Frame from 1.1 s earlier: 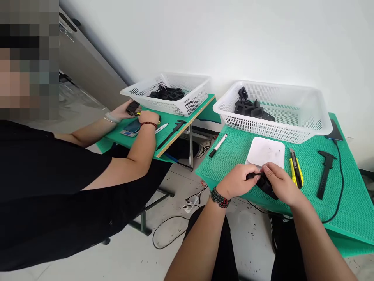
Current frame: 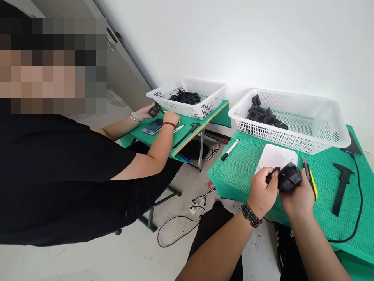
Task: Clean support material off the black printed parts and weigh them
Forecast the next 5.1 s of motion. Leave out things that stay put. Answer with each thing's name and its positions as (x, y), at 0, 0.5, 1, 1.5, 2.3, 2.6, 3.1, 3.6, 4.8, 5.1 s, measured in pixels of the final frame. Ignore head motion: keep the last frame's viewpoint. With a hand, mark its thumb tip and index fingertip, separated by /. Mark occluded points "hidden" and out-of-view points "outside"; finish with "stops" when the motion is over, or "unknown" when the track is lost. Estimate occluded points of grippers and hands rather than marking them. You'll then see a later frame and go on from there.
black blocky printed part: (289, 177) (278, 184) (280, 188) (283, 170) (278, 180) (279, 185) (281, 188) (284, 167) (283, 179) (269, 189)
thin black support sheet: (271, 176) (264, 175) (266, 171) (262, 166) (258, 168) (261, 170) (265, 173) (260, 168) (268, 171) (254, 160)
left hand: (276, 172)/(279, 177) (275, 171)/(271, 181) (278, 169)/(275, 174) (276, 164)/(270, 161) (271, 165)/(263, 172) (276, 169)/(266, 176) (277, 173)/(271, 178) (271, 161)/(267, 169) (279, 168)/(279, 174) (262, 155)/(264, 162)
right hand: (300, 166)/(291, 165) (284, 167)/(278, 177) (281, 168)/(278, 174) (291, 168)/(288, 157) (280, 171)/(279, 169) (279, 174)/(276, 176) (279, 177)/(278, 180) (299, 166)/(287, 157) (288, 161)/(280, 164) (269, 171)/(264, 183)

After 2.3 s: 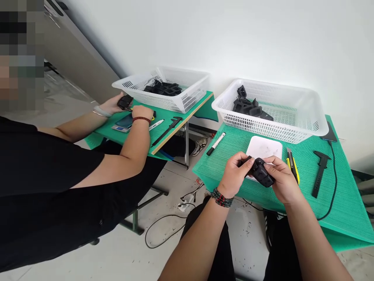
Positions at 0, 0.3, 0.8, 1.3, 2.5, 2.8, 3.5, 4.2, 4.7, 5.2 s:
black blocky printed part: (263, 173) (264, 177) (266, 180) (269, 159) (268, 171) (254, 182) (266, 171) (266, 171) (265, 172) (268, 170)
thin black support sheet: (244, 162) (246, 164) (250, 166) (245, 161) (254, 164) (240, 154) (248, 160) stops
left hand: (256, 158)/(249, 166) (261, 162)/(252, 169) (262, 165)/(257, 171) (256, 153)/(252, 162) (264, 161)/(264, 166) (247, 148)/(250, 155) (260, 161)/(254, 162) (258, 161)/(256, 155) (257, 161)/(253, 160) (257, 162)/(258, 161)
right hand: (264, 163)/(264, 162) (264, 167)/(262, 168) (264, 170)/(263, 172) (282, 157)/(271, 149) (273, 152)/(266, 157) (254, 164)/(250, 176) (271, 154)/(266, 165) (268, 155)/(267, 164) (265, 159)/(263, 158) (271, 157)/(268, 155)

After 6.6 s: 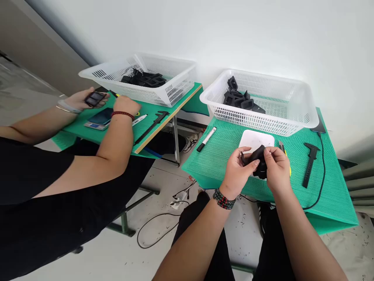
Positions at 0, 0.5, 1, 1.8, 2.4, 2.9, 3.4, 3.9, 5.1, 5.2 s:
black blocky printed part: (261, 166) (255, 166) (251, 168) (248, 165) (239, 164) (239, 164) (237, 165) (251, 166) (261, 164) (262, 164)
thin black support sheet: (255, 155) (250, 153) (248, 152) (245, 152) (236, 153) (236, 154) (234, 154) (249, 152) (260, 153) (261, 153)
left hand: (262, 161)/(252, 151) (253, 155)/(242, 148) (247, 152)/(235, 145) (242, 150)/(228, 142) (228, 145)/(221, 143) (223, 146)/(219, 142) (221, 144)/(219, 145) (237, 151)/(228, 144) (246, 158)/(253, 159) (247, 160)/(255, 160)
right hand: (264, 150)/(264, 155) (263, 149)/(263, 154) (266, 151)/(264, 154) (257, 155)/(259, 158) (249, 158)/(254, 168) (250, 162)/(255, 168) (247, 163)/(252, 169) (263, 155)/(262, 161) (270, 155)/(271, 161) (272, 154)/(272, 160)

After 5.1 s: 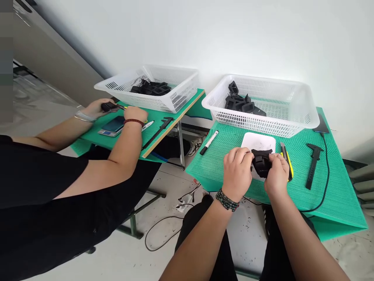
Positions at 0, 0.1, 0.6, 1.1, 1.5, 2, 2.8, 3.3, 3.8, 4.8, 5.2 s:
black blocky printed part: (262, 165) (263, 165) (265, 166) (263, 164) (262, 163) (257, 166) (253, 165) (248, 162) (244, 164) (242, 164) (240, 165)
thin black support sheet: (261, 154) (262, 154) (263, 157) (259, 154) (258, 153) (255, 155) (252, 155) (246, 150) (243, 152) (239, 153) (238, 153)
left hand: (247, 160)/(254, 160) (248, 161)/(256, 161) (250, 167)/(259, 168) (255, 164)/(249, 168) (254, 161)/(255, 164) (244, 156)/(244, 162) (247, 157)/(236, 160) (241, 156)/(232, 156) (237, 153)/(226, 147) (234, 155)/(223, 149) (231, 153)/(217, 149)
right hand: (270, 155)/(272, 162) (272, 155)/(273, 160) (276, 153)/(275, 161) (275, 151)/(273, 158) (276, 151)/(273, 159) (274, 152)/(270, 158) (262, 155)/(265, 157) (257, 156)/(258, 158) (255, 156)/(260, 161) (247, 161)/(256, 169) (247, 163)/(255, 170)

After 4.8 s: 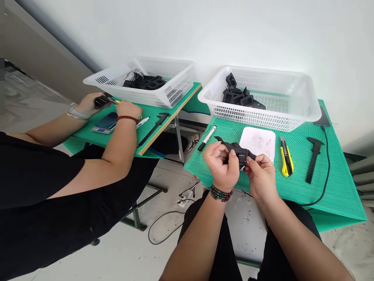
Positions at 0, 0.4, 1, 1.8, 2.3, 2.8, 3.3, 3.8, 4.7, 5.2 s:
black blocky printed part: (241, 160) (239, 161) (248, 163) (255, 158) (251, 158) (253, 159) (256, 158) (269, 155) (253, 152) (252, 152)
thin black support sheet: (237, 148) (237, 148) (248, 151) (259, 146) (259, 149) (260, 150) (257, 149) (259, 149) (250, 144) (249, 143)
left hand: (232, 151)/(221, 144) (229, 149)/(214, 145) (237, 154)/(221, 154) (250, 152)/(248, 156) (248, 151)/(246, 154) (250, 153)/(245, 160) (254, 154)/(248, 163) (257, 157)/(252, 166) (250, 155)/(251, 151) (244, 152)/(246, 154)
right hand: (246, 156)/(256, 164) (246, 159)/(254, 166) (259, 154)/(259, 159) (263, 152)/(264, 155) (258, 155)/(260, 158) (258, 154)/(261, 161) (268, 148)/(267, 160) (283, 143)/(278, 158) (255, 157)/(259, 153) (252, 155)/(251, 152)

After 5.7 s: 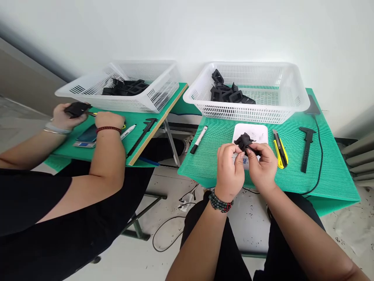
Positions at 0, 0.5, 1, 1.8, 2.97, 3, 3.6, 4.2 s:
black blocky printed part: (247, 148) (251, 149) (243, 153) (258, 139) (253, 152) (253, 153) (251, 151) (248, 160)
thin black support sheet: (243, 140) (243, 144) (243, 144) (229, 162) (242, 166) (243, 164) (210, 147) (233, 157)
left hand: (241, 153)/(243, 156) (249, 157)/(249, 162) (244, 153)/(240, 145) (212, 153)/(217, 156) (245, 159)/(244, 161) (246, 158)/(245, 160) (199, 145)/(200, 148) (241, 151)/(239, 154)
right hand: (249, 149)/(248, 147) (254, 147)/(252, 147) (241, 154)/(243, 160) (258, 140)/(258, 145) (265, 135)/(248, 141) (263, 136)/(246, 143) (259, 136)/(249, 140) (251, 143)/(245, 147)

